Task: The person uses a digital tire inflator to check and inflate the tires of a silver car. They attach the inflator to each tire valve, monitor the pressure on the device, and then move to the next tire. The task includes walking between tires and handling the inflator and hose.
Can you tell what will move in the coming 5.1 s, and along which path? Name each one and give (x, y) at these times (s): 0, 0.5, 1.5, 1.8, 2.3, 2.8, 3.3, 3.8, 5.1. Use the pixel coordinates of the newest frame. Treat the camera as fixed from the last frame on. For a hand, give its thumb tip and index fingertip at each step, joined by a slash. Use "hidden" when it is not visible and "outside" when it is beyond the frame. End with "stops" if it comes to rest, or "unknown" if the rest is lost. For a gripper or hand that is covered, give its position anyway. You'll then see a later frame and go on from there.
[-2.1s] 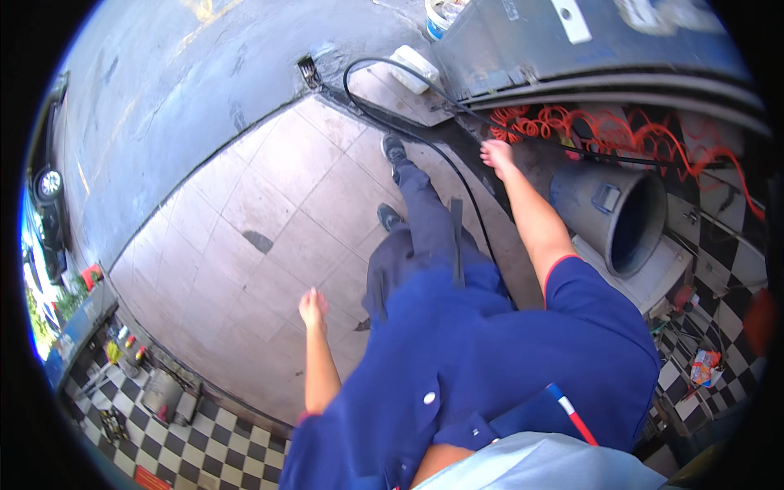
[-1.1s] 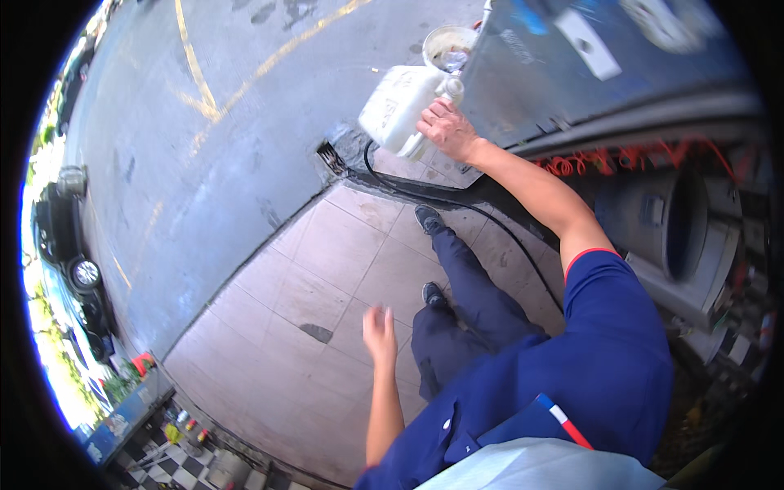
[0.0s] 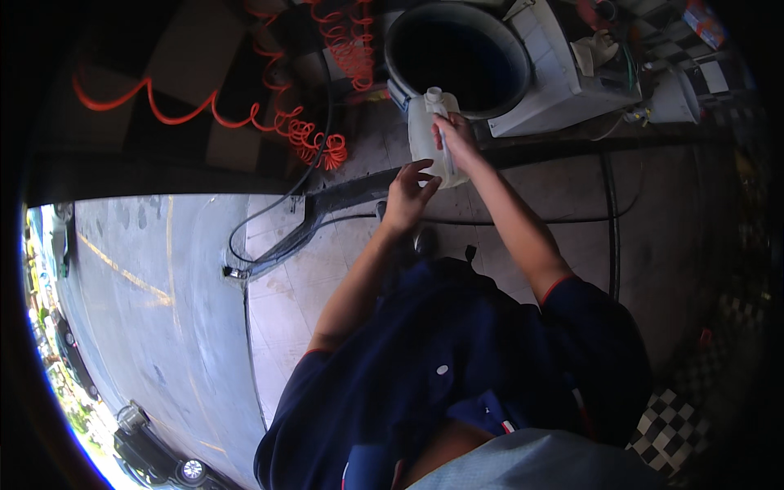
translucent white plastic jug: (435, 138) (465, 41) (448, 25) (453, 21) (448, 20) (453, 19) hidden hidden hidden
left hand: (435, 183)/(428, 166) (326, 248)/(327, 250) (428, 263)/(427, 266) (431, 269)/(431, 274) (431, 248)/(430, 252) (469, 5)/outside unknown
right hand: (433, 116)/(434, 125) (463, 17)/(462, 26) (442, 10)/(445, 19) (445, 9)/(448, 18) (445, 5)/(447, 2) outside outside outside/(436, 5) outside/(418, 2)

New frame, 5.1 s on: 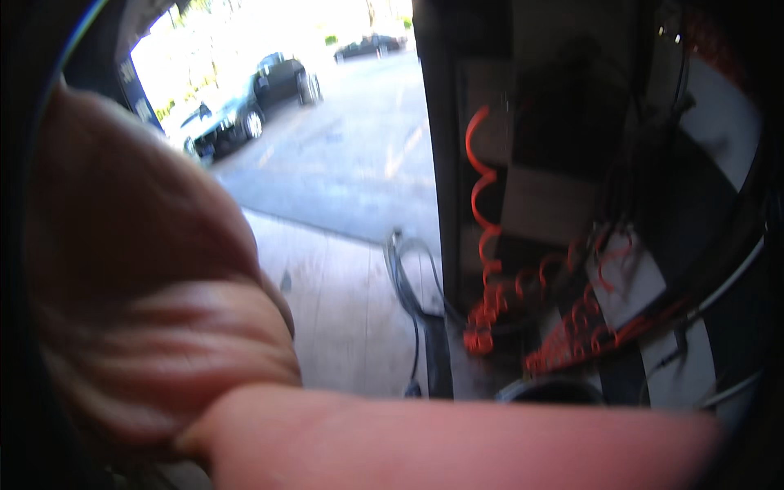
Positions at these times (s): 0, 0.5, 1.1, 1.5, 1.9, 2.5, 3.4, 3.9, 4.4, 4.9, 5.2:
left hand: (338, 486)/(349, 414) outside outside (456, 361)/(465, 354) (350, 414)/(347, 421) (353, 407)/(353, 410) (356, 414)/(355, 418) stops
right hand: (626, 401)/(607, 399) (634, 404)/(615, 403) (625, 395)/(607, 396) (624, 399)/(606, 400) (633, 426)/(617, 421) (637, 432)/(615, 425) stops

